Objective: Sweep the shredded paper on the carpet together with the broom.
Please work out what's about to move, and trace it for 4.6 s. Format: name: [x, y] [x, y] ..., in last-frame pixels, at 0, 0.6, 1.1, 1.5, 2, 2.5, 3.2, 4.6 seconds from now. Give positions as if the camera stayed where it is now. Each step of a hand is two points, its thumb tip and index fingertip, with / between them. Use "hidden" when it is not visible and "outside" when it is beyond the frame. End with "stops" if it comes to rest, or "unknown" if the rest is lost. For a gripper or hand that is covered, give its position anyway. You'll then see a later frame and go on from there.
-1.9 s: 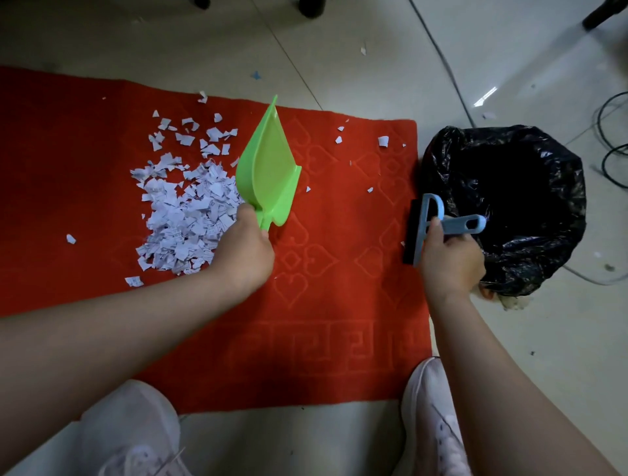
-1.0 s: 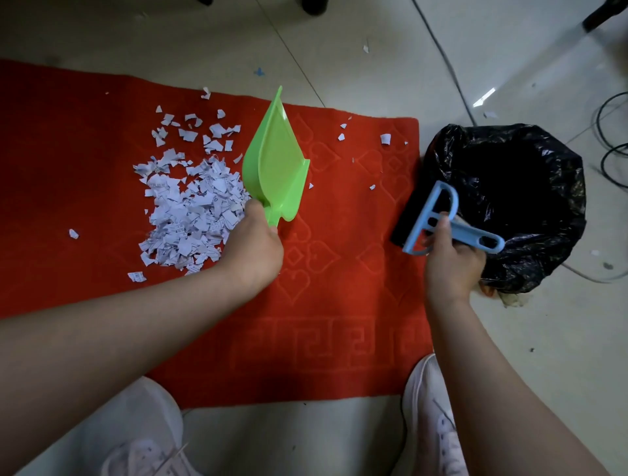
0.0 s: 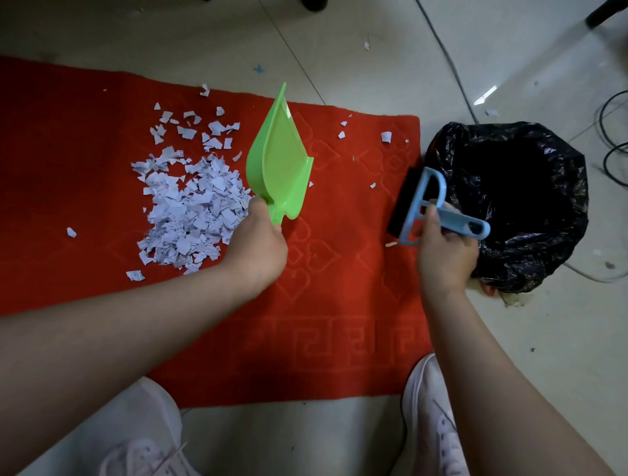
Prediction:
green plastic dustpan: [280, 158] [274, 152] [275, 129] [276, 115] [273, 110] [268, 109] [270, 120] [274, 123]
small blue hand broom: [426, 209] [407, 193] [404, 147] [389, 117] [354, 100] [350, 106] [374, 113] [372, 140]
left hand: [274, 221]/[268, 202] [270, 215]/[265, 198] [273, 187]/[269, 176] [274, 173]/[268, 159] [273, 168]/[266, 153] [268, 166]/[263, 155] [268, 174]/[262, 163] [271, 179]/[265, 166]
right hand: [435, 205]/[432, 200] [416, 187]/[414, 186] [410, 137]/[407, 164] [382, 107]/[389, 133] [352, 96]/[361, 114] [343, 101]/[356, 125] [374, 93]/[380, 110] [378, 119]/[380, 144]

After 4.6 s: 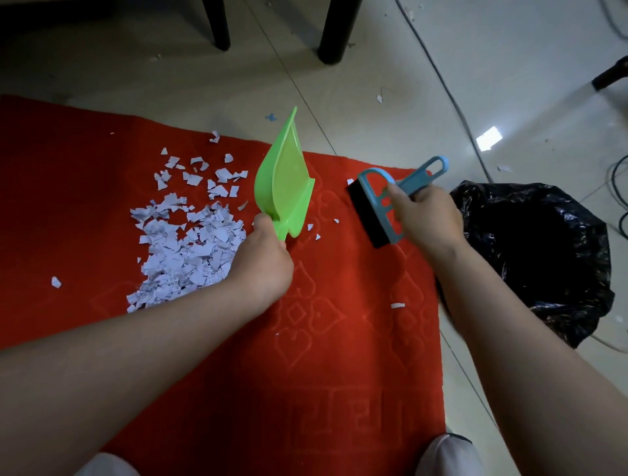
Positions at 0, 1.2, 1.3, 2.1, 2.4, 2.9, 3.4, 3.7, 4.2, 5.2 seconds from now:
green plastic dustpan: [285, 180] [253, 145] [252, 145] [256, 147] [269, 148] [257, 150] [245, 147] [269, 156] [275, 172] [229, 147]
small blue hand broom: [386, 199] [289, 215] [288, 215] [291, 219] [303, 221] [293, 221] [281, 221] [302, 232] [305, 245] [267, 220]
left hand: [277, 237]/[272, 221] [280, 215]/[264, 207] [280, 215]/[263, 207] [281, 219]/[266, 211] [292, 222]/[277, 216] [282, 223]/[266, 216] [271, 221]/[253, 214] [292, 231]/[274, 221] [294, 246]/[279, 235] [256, 222]/[241, 214]
right hand: [393, 180]/[393, 203] [395, 209]/[416, 213] [403, 208]/[410, 211] [407, 198]/[408, 202] [379, 240]/[384, 238] [365, 223]/[367, 231] [378, 248]/[381, 253] [395, 315]/[401, 306] [396, 296]/[397, 302] [365, 187]/[366, 192]

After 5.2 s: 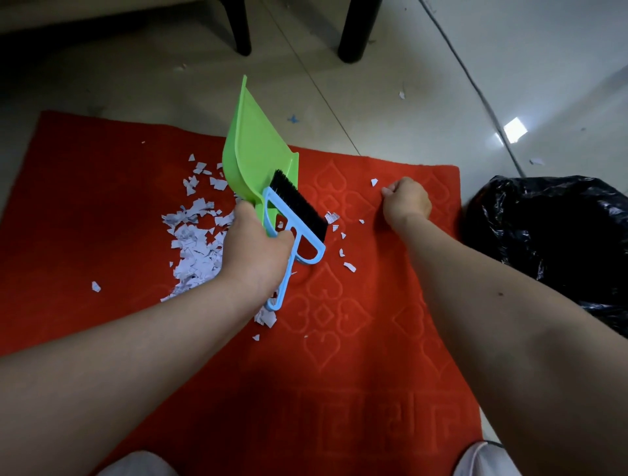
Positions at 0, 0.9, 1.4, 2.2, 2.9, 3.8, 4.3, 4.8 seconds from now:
green plastic dustpan: [257, 150] [256, 139] [289, 151] [221, 158] [200, 167] [179, 179] [176, 177] [162, 170]
small blue hand broom: [295, 222] [296, 212] [317, 210] [379, 190] [299, 210] [333, 233] [340, 233] [295, 215]
pile of shredded white paper: [199, 248] [199, 248] [199, 248] [199, 248] [254, 269] [242, 272] stops
left hand: [284, 224]/[269, 216] [285, 213]/[268, 206] [327, 212]/[304, 208] [233, 202]/[237, 204] [214, 216]/[220, 216] [195, 229]/[202, 230] [194, 227]/[199, 229] [179, 219]/[185, 222]
right hand: [389, 185]/[390, 190] [358, 200]/[350, 200] [323, 238]/[324, 201] [377, 196]/[381, 202] [300, 216]/[309, 222] [328, 235]/[334, 247] [331, 235]/[338, 245] [295, 219]/[302, 229]

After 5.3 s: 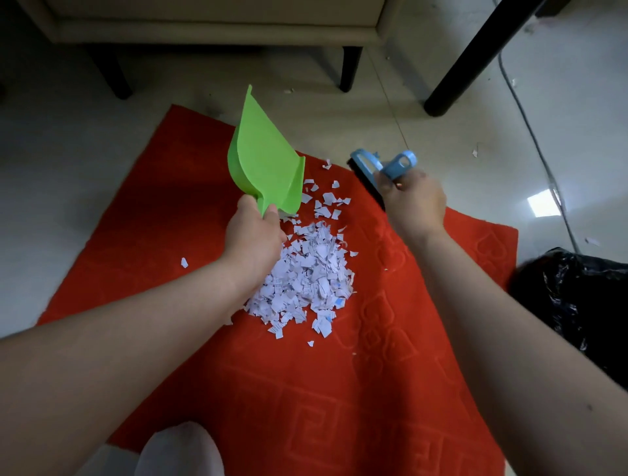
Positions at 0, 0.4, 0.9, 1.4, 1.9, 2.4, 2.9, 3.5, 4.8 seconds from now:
green plastic dustpan: [264, 158] [252, 145] [246, 155] [240, 157] [233, 160] [224, 161] [207, 151] [181, 159] [188, 166]
small blue hand broom: [377, 172] [333, 154] [332, 168] [337, 185] [336, 205] [330, 204] [297, 143] [287, 156] [281, 199]
pile of shredded white paper: [307, 274] [307, 274] [297, 268] [295, 268] [296, 271] [292, 274] stops
left hand: [268, 199]/[266, 203] [254, 184]/[253, 191] [250, 195]/[248, 200] [244, 198]/[243, 205] [237, 202]/[236, 209] [231, 204]/[230, 211] [217, 195]/[218, 201] [195, 204]/[195, 209] [199, 209]/[198, 216]
right hand: [383, 166]/[387, 183] [334, 155]/[340, 155] [333, 169]/[337, 170] [338, 186]/[342, 187] [340, 206]/[336, 201] [335, 201]/[327, 198] [300, 143]/[301, 144] [288, 159]/[294, 159] [285, 200]/[280, 196]

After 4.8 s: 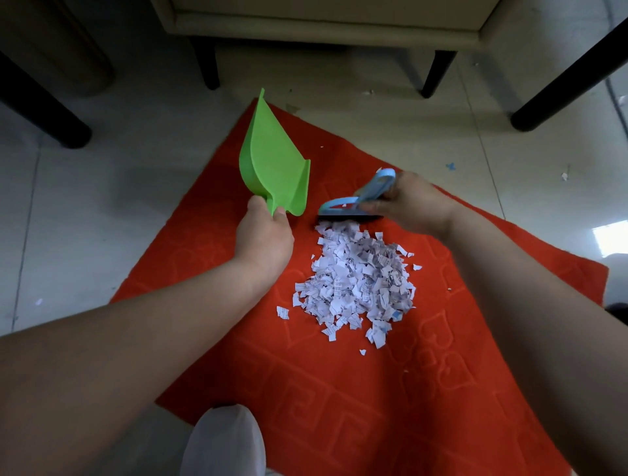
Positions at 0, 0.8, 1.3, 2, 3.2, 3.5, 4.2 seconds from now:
green plastic dustpan: [274, 160] [279, 160] [288, 159] [297, 165] [274, 166] [256, 162] [232, 154]
small blue hand broom: [356, 203] [406, 155] [415, 151] [367, 191] [366, 184] [366, 176] [334, 115]
left hand: [278, 203]/[274, 210] [284, 204]/[282, 209] [292, 202]/[290, 208] [299, 208]/[294, 214] [277, 208]/[275, 214] [260, 205]/[261, 209] [238, 197]/[239, 203]
right hand: [361, 204]/[354, 200] [410, 151]/[408, 150] [420, 144]/[420, 148] [370, 190]/[371, 191] [371, 184]/[365, 179] [371, 178]/[361, 173] [339, 113]/[352, 115]

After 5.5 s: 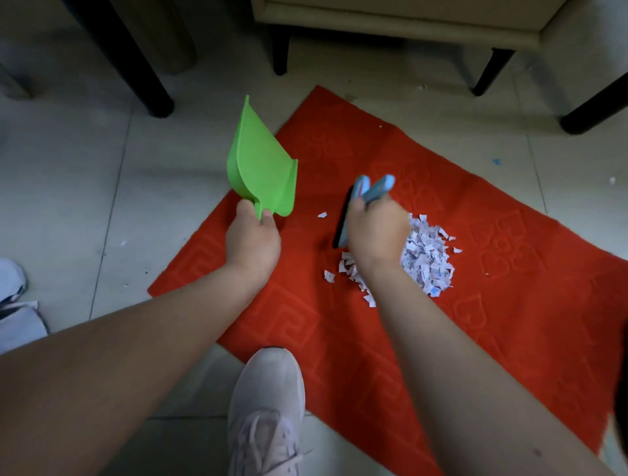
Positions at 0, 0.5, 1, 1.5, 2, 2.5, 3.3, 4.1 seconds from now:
green plastic dustpan: [261, 163] [264, 174] [285, 176] [291, 184] [298, 186] [308, 186] [306, 181] [315, 180]
small blue hand broom: [356, 199] [369, 212] [377, 217] [368, 254] [389, 260] [394, 268] [396, 231] [408, 223]
pile of shredded white paper: [417, 256] [417, 256] [431, 264] [405, 239] [405, 237] [407, 239] [414, 248] [391, 260]
left hand: [264, 205]/[263, 213] [267, 213]/[267, 222] [286, 217]/[286, 226] [291, 224]/[292, 231] [296, 225]/[296, 231] [307, 226]/[304, 232] [305, 221]/[304, 228] [313, 221]/[311, 229]
right hand: [365, 186]/[363, 206] [385, 196]/[380, 218] [393, 208]/[391, 232] [380, 240]/[391, 271] [404, 245]/[414, 275] [409, 257]/[429, 286] [412, 227]/[410, 260] [431, 214]/[420, 235]

